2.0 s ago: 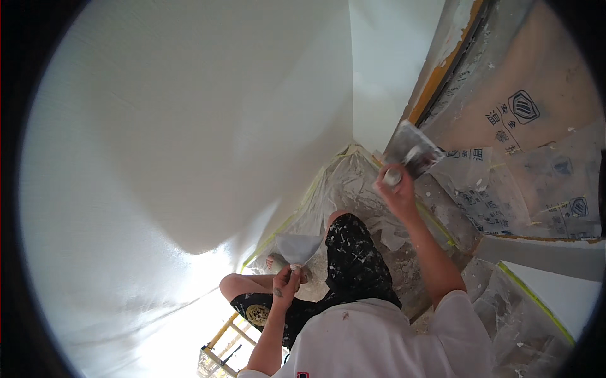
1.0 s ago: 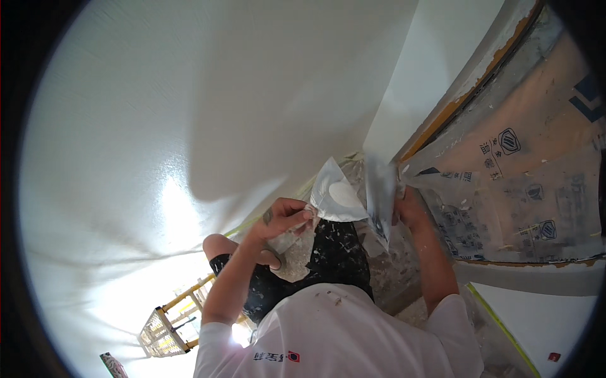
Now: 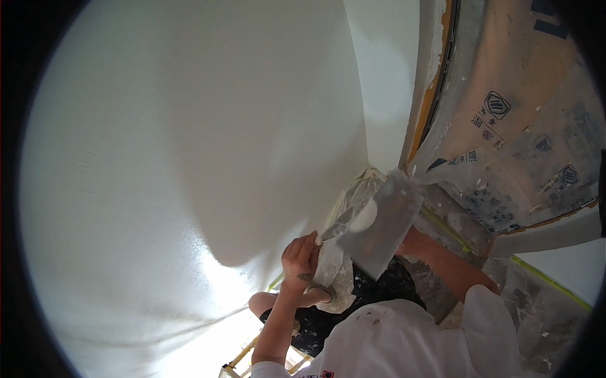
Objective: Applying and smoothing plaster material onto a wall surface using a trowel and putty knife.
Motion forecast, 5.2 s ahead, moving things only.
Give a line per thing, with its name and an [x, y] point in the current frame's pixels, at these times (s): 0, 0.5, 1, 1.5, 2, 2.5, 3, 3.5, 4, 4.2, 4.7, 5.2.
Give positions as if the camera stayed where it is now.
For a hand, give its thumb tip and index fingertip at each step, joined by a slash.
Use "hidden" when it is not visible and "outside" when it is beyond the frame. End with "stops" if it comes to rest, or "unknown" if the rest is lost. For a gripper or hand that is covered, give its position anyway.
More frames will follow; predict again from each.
rectangular steel plastering trowel: [382, 225] [375, 117] [420, 157] [377, 109] [397, 118] [385, 99] [416, 105] [419, 164] [400, 203] [418, 180] [394, 152] [369, 83]
wide-blade putty knife: [331, 232] [308, 264] [306, 268] [306, 268] [308, 267] [308, 267] [309, 266] [324, 259] [372, 231] [342, 205] [334, 233] [319, 261]
left hand: [318, 245]/[317, 236] [306, 281]/[305, 281] [306, 284]/[307, 288] [307, 285]/[308, 286] [308, 283]/[307, 286] [309, 284]/[309, 286] [309, 283]/[310, 287] [318, 274]/[323, 278] [358, 251]/[364, 257] [334, 230]/[340, 235] [324, 250]/[320, 244] [316, 280]/[313, 278]
right hand: [374, 239]/[370, 221] [354, 127]/[359, 121] [399, 168]/[400, 158] [356, 123]/[357, 123] [377, 132]/[383, 120] [365, 116]/[365, 114] [394, 120]/[395, 109] [427, 183]/[430, 176] [400, 217]/[401, 210] [424, 201]/[416, 205] [374, 172]/[374, 160] [347, 95]/[347, 102]

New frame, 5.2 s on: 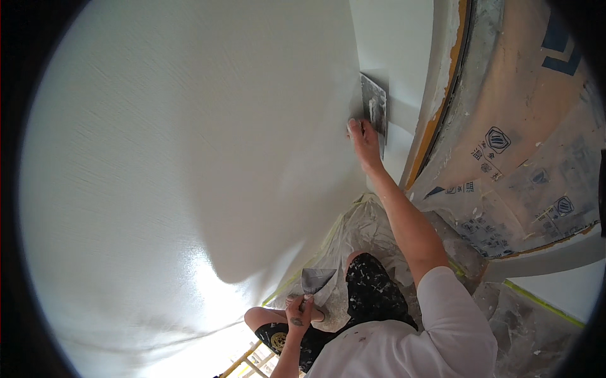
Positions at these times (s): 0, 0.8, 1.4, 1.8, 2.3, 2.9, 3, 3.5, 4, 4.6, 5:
rectangular steel plastering trowel: [374, 112] [397, 119] [413, 103] [446, 154] [425, 218] [423, 151] [413, 166] [406, 227] [380, 220] [376, 99] [375, 159]
wide-blade putty knife: [315, 282] [315, 282] [318, 282] [318, 282] [382, 275] [344, 277] [344, 279] [346, 274] [329, 270] [321, 282] [317, 282]
left hand: [311, 300]/[308, 298] [312, 300]/[311, 305] [315, 302]/[315, 304] [317, 300]/[322, 303] [363, 288]/[367, 292] [332, 292]/[342, 297] [332, 294]/[341, 300] [333, 290]/[340, 295] [322, 286]/[331, 292] [314, 296]/[323, 301] [309, 297]/[318, 302]
right hand: [351, 122]/[351, 128] [377, 136]/[372, 140] [392, 115]/[391, 104] [429, 172]/[427, 162] [430, 223]/[427, 217] [428, 158]/[430, 164] [417, 168]/[420, 175] [409, 224]/[411, 225] [385, 228]/[385, 236] [356, 119]/[363, 122] [358, 171]/[362, 171]

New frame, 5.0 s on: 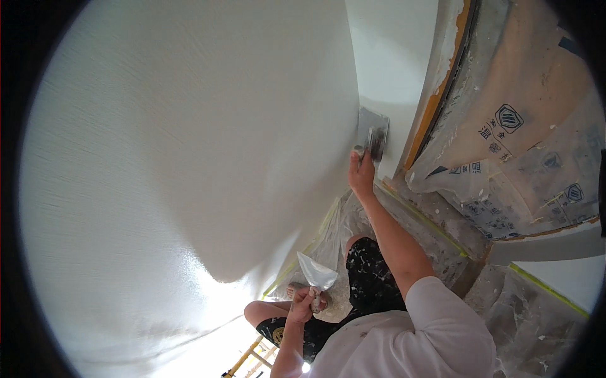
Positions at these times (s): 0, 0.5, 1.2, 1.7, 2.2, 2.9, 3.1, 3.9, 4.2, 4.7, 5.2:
rectangular steel plastering trowel: [371, 138] [384, 227] [390, 167] [404, 134] [405, 24] [384, 225] [417, 185] [396, 233] [397, 227] [388, 223] [371, 76]
wide-blade putty knife: [316, 274] [348, 256] [339, 253] [337, 251] [332, 250] [339, 240] [316, 243] [351, 248] [332, 225] [317, 207] [316, 251]
left hand: [309, 290]/[319, 294] [333, 271]/[341, 278] [326, 265]/[334, 272] [323, 263]/[332, 270] [320, 264]/[327, 269] [327, 262]/[345, 264] [307, 263]/[325, 263] [335, 263]/[341, 271] [321, 247]/[330, 254] [317, 233]/[317, 229] [310, 271]/[307, 267]
right hand: [352, 152]/[358, 151] [398, 233]/[395, 229] [374, 182]/[387, 181] [384, 152]/[403, 138] [401, 45]/[410, 50] [392, 235]/[394, 225] [424, 180]/[427, 179] [406, 229]/[407, 228] [408, 237]/[407, 240] [385, 253]/[390, 228] [337, 94]/[343, 93]

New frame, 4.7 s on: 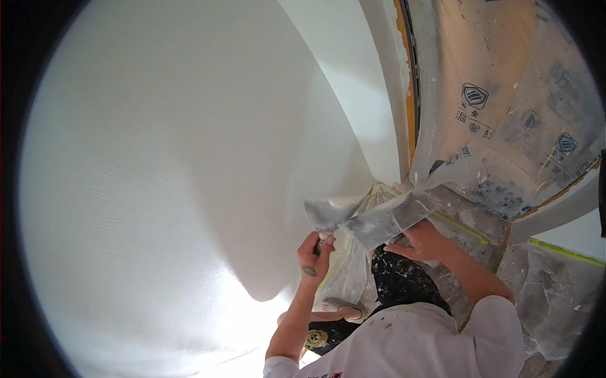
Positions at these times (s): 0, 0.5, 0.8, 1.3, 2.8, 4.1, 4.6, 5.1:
rectangular steel plastering trowel: [390, 219] [346, 97] [337, 78] [413, 86] [344, 87] [373, 210] [366, 180] [365, 123]
wide-blade putty knife: [328, 215] [337, 258] [338, 267] [340, 264] [341, 270] [340, 271] [345, 281] [357, 276]
left hand: [330, 238]/[330, 235] [334, 276]/[331, 274] [335, 285]/[333, 283] [339, 281]/[341, 281] [335, 286]/[346, 288] [333, 287]/[347, 286] [337, 296]/[350, 298] [348, 293]/[358, 299]
right hand: [392, 247]/[393, 224] [321, 119]/[328, 117] [312, 97]/[318, 101] [395, 116]/[389, 102] [330, 118]/[340, 104] [383, 197]/[380, 203] [377, 174]/[369, 176] [370, 133]/[361, 128]

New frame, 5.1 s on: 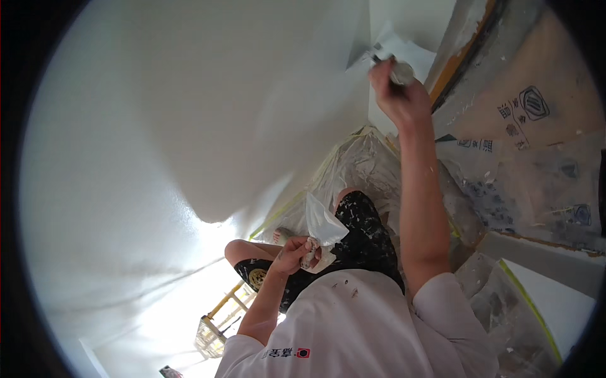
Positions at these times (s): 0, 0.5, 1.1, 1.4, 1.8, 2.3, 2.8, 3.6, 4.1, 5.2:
rectangular steel plastering trowel: [393, 59] [379, 225] [371, 205] [374, 200] [406, 188] hidden hidden hidden outside [400, 7]
wide-blade putty knife: [322, 225] [322, 212] [308, 188] [287, 219] [308, 220] [286, 259] [274, 290] [179, 316] [110, 251] [192, 243]
left hand: [307, 242]/[316, 250] [310, 232]/[321, 240] [297, 218]/[303, 226] [284, 242]/[292, 251] [292, 240]/[301, 248] [287, 271]/[280, 283] [240, 309]/[248, 320] [139, 315]/[163, 325] [103, 290]/[145, 318] [179, 270]/[174, 268]
right hand: [395, 72]/[387, 62] [396, 219]/[386, 224] [372, 247]/[380, 231] [369, 242]/[379, 219] [384, 223]/[403, 210] unknown

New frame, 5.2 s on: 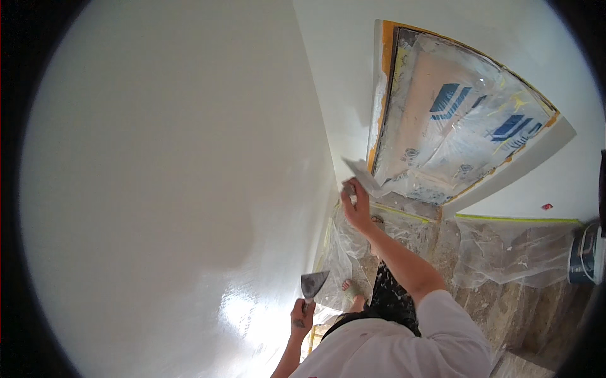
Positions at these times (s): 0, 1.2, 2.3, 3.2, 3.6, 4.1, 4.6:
rectangular steel plastering trowel: [361, 178] [338, 134] [335, 114] [440, 198] [394, 228] [398, 235] [351, 141]
wide-blade putty knife: [312, 285] [315, 285] [318, 284] [364, 254] [383, 261] [330, 221] [327, 268]
left hand: [312, 303]/[307, 305] [317, 303]/[317, 304] [320, 301]/[320, 302] [346, 273]/[351, 276] [363, 275]/[367, 280] [327, 251]/[328, 249] [320, 288]/[317, 283]
right hand: [344, 195]/[345, 187] [323, 147]/[324, 146] [321, 131]/[324, 123] [446, 199]/[442, 192] [403, 226]/[403, 214] [395, 271]/[395, 254] [332, 162]/[336, 155]

